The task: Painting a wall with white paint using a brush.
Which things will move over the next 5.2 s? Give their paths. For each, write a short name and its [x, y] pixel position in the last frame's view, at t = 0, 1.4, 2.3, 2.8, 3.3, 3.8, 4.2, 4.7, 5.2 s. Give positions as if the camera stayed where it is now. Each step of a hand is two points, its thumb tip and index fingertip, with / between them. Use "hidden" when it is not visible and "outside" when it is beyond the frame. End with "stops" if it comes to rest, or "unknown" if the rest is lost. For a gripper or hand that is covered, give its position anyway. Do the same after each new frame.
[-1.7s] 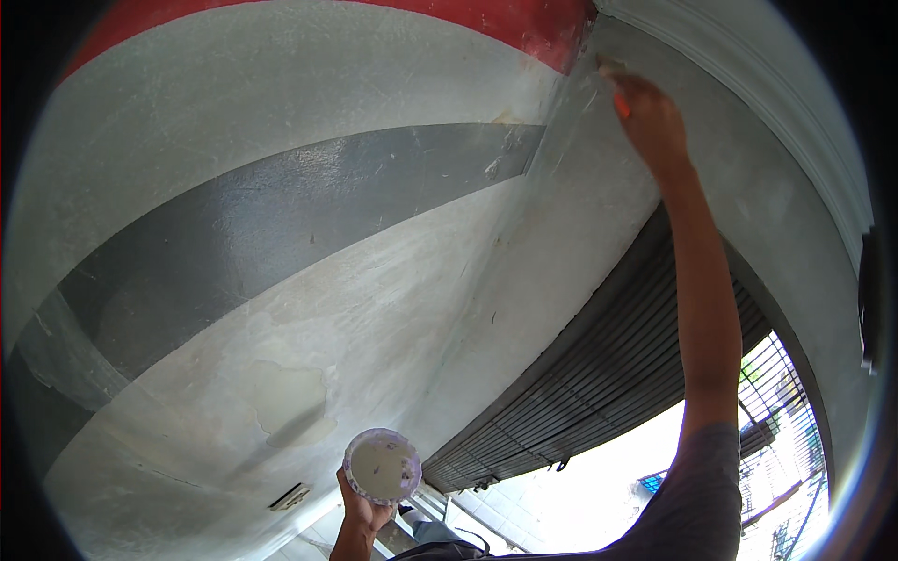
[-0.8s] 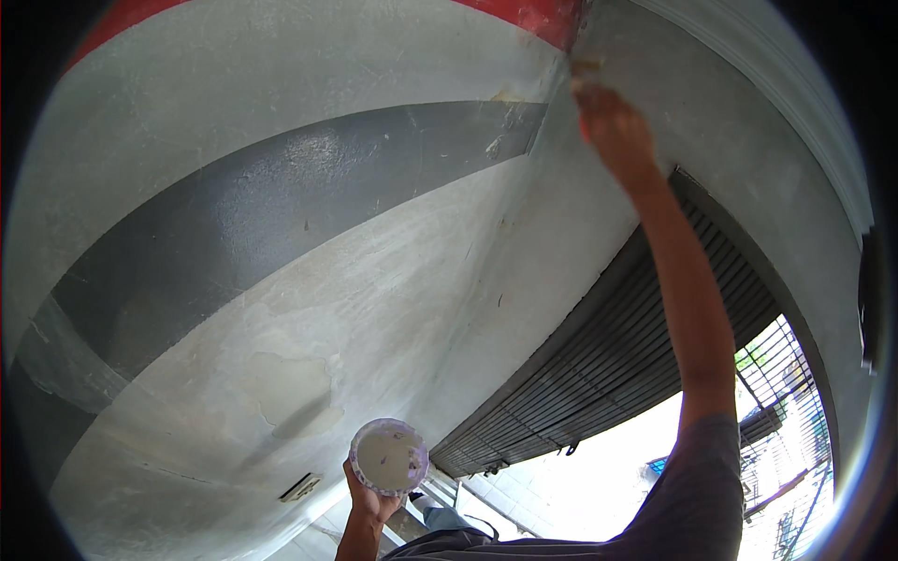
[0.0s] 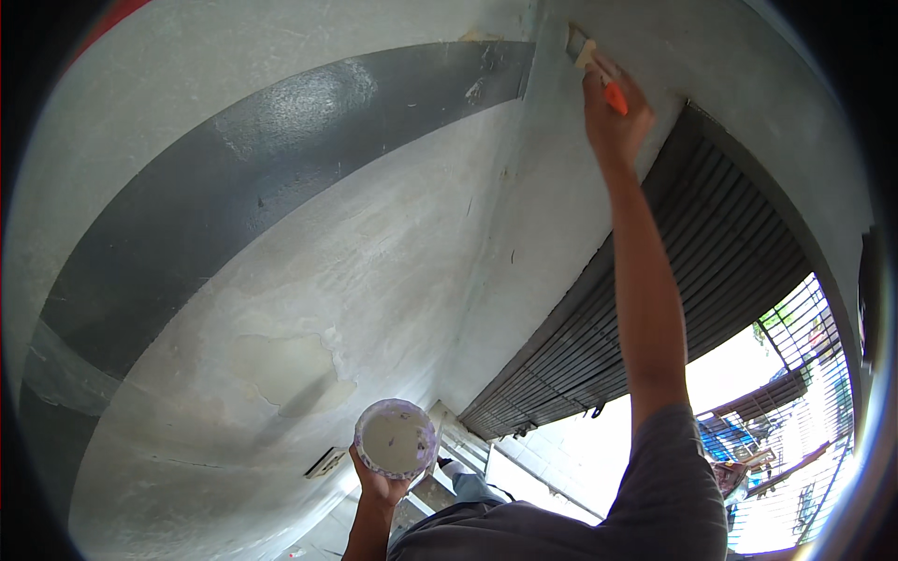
paintbrush with orange-tipped handle: [596, 67] [490, 284] [493, 335] [490, 358] [466, 348] [391, 336] [434, 349] [442, 362] [421, 386]
small purple-rimmed paint tub: [396, 439] [383, 447] [375, 456] [367, 456] [375, 453] [373, 446] [370, 447] stops
left hand: [353, 437]/[390, 416] [341, 448]/[378, 424] [338, 458]/[366, 432] [357, 468]/[359, 439] [395, 469]/[361, 436] [336, 461]/[360, 429] stops
right hand: [587, 77]/[590, 63] [488, 284]/[488, 279] [492, 338]/[490, 334] [506, 364]/[503, 362] [486, 349]/[479, 341] [419, 346]/[406, 327] [452, 359]/[443, 350] [457, 361]/[452, 354] [435, 381]/[431, 375]

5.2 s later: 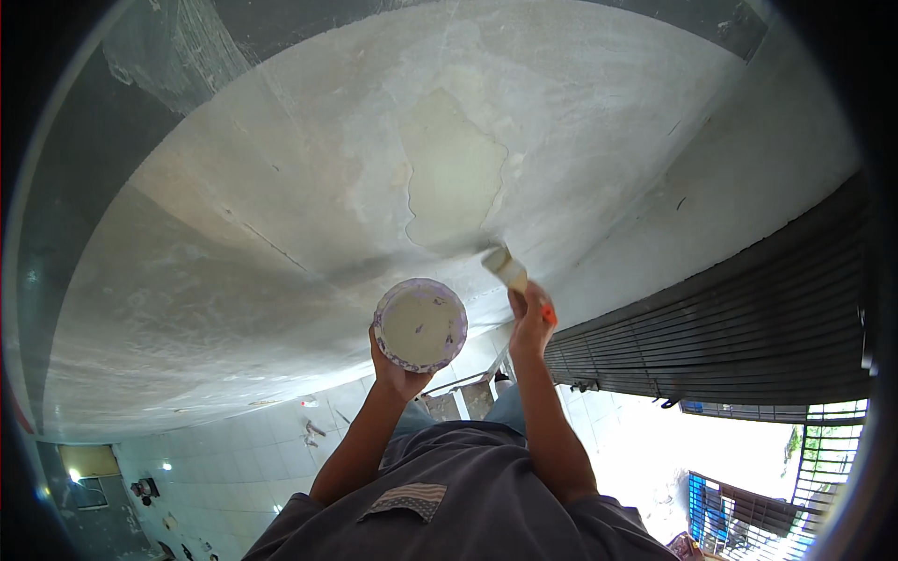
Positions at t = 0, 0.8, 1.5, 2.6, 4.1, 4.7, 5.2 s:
paintbrush with orange-tipped handle: [518, 280] [509, 281] [512, 277] [533, 236] [551, 219] [539, 223] [556, 198]
small purple-rimmed paint tub: [416, 326] [410, 326] [408, 327] [400, 331] [411, 348] [419, 343] [428, 341]
right hand: [536, 282]/[534, 274] [525, 279]/[522, 274] [527, 278]/[525, 273] [549, 245]/[545, 236] [557, 245]/[553, 236] [539, 256]/[535, 237] [548, 236]/[547, 209]

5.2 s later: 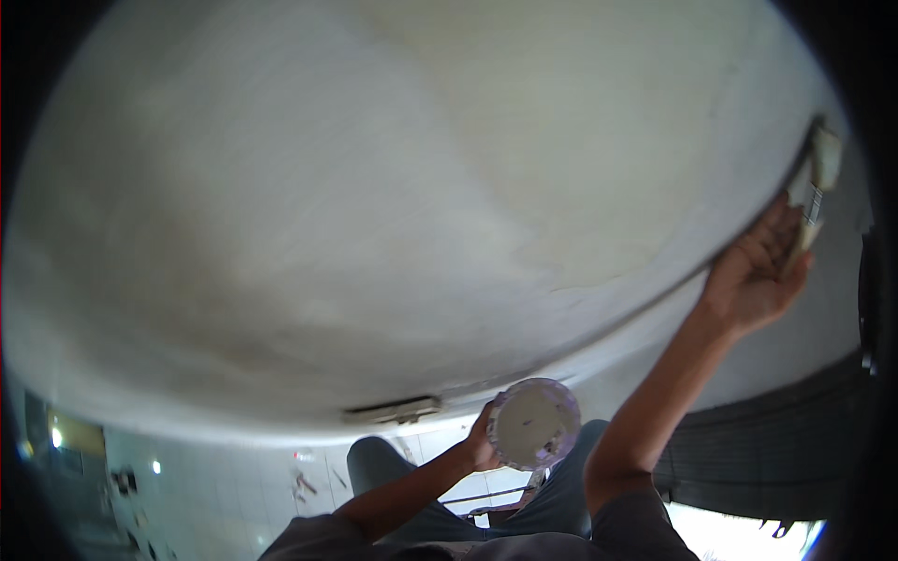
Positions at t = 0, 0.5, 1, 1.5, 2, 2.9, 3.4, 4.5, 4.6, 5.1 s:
paintbrush with orange-tipped handle: [815, 201] [804, 164] [776, 284] [700, 342] [833, 372] [535, 454] [496, 455] [594, 353] [710, 246] hidden
small purple-rimmed paint tub: [535, 424] [545, 410] [540, 403] [531, 410] [516, 412] [472, 434] [473, 435] [470, 433] [474, 431] [477, 417]
left hand: [491, 391]/[538, 397] [501, 394]/[549, 389] [493, 394]/[543, 378] [487, 400]/[539, 375] [461, 408]/[516, 376] [406, 440]/[467, 390] [407, 438]/[471, 397] [400, 425]/[458, 386] [410, 430]/[467, 393] [419, 415]/[475, 377]
right hand: [802, 258]/[798, 218] [808, 217]/[803, 191] [798, 335]/[790, 293] [741, 360]/[733, 341] unknown

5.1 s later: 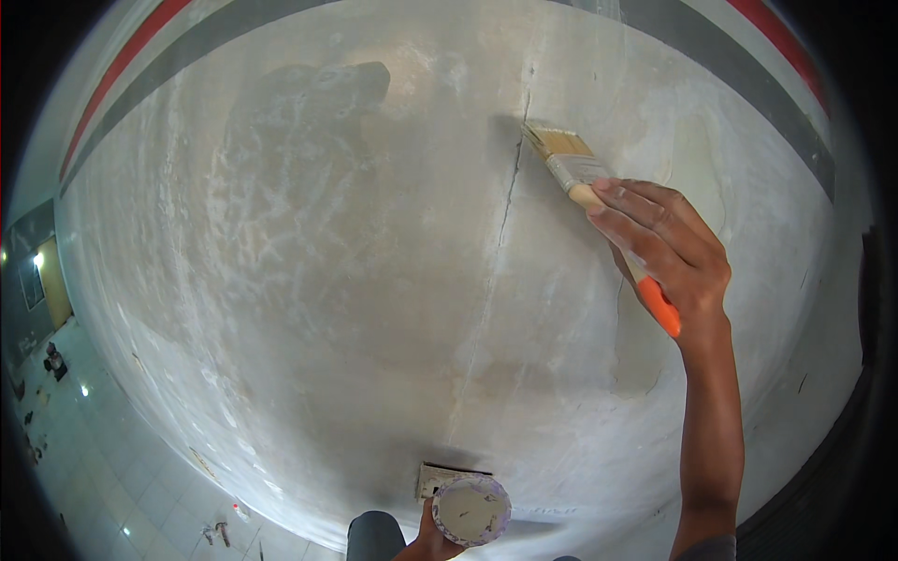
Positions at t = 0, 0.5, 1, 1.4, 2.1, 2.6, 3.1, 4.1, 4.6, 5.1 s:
paintbrush with orange-tipped handle: [593, 209] [563, 284] [529, 330] [599, 132] [573, 193] [501, 347] [570, 74] [516, 171] [572, 153] [501, 376]
right hand: [616, 238]/[605, 209] [587, 301]/[563, 277] [555, 329]/[526, 317] [583, 150]/[593, 132] [571, 201]/[570, 190] [517, 356]/[504, 342] [572, 97]/[559, 85] [533, 193]/[513, 175] [563, 177]/[552, 161] [527, 369]/[511, 360]

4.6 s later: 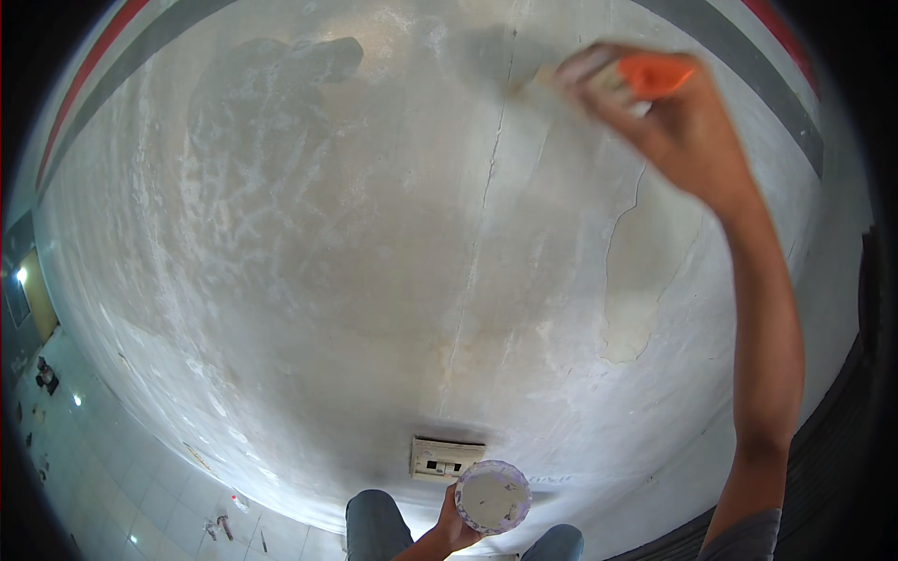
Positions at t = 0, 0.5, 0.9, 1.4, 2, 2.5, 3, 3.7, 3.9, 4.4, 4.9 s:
paintbrush with orange-tipped handle: [596, 81] [519, 343] [564, 33] [489, 174] [507, 253] [632, 60] [465, 214] [450, 158] [453, 138] [544, 96] [515, 224]
right hand: [586, 107]/[573, 89] [548, 333]/[531, 323] [583, 56]/[567, 37] [501, 184]/[491, 175] [525, 257]/[514, 250] [636, 54]/[626, 41] [483, 233]/[465, 209] [459, 183]/[457, 174] [444, 166]/[438, 147] [558, 122]/[537, 92] [516, 237]/[514, 230]

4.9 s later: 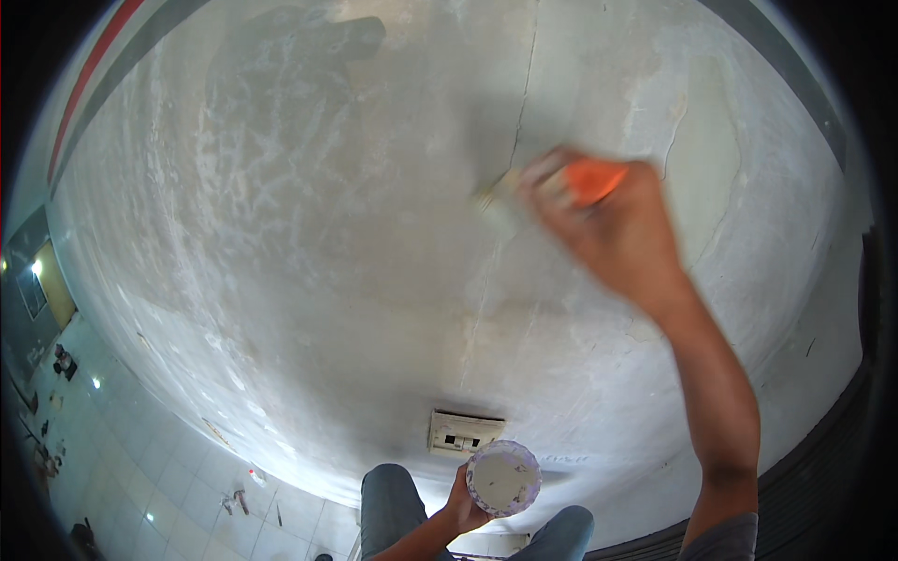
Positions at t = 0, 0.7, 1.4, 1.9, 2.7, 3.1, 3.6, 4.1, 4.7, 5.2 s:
paintbrush with orange-tipped handle: [540, 184] [483, 362] [468, 396] [496, 371] [515, 406] [595, 366] [599, 359] [507, 388] [482, 395] [665, 2]
right hand: [541, 197]/[540, 190] [489, 378]/[481, 360] [478, 414]/[468, 400] [486, 394]/[488, 381] [520, 426]/[514, 416] [584, 378]/[586, 366] [603, 368]/[602, 351] [509, 415]/[502, 392] [488, 418]/[482, 404] outside

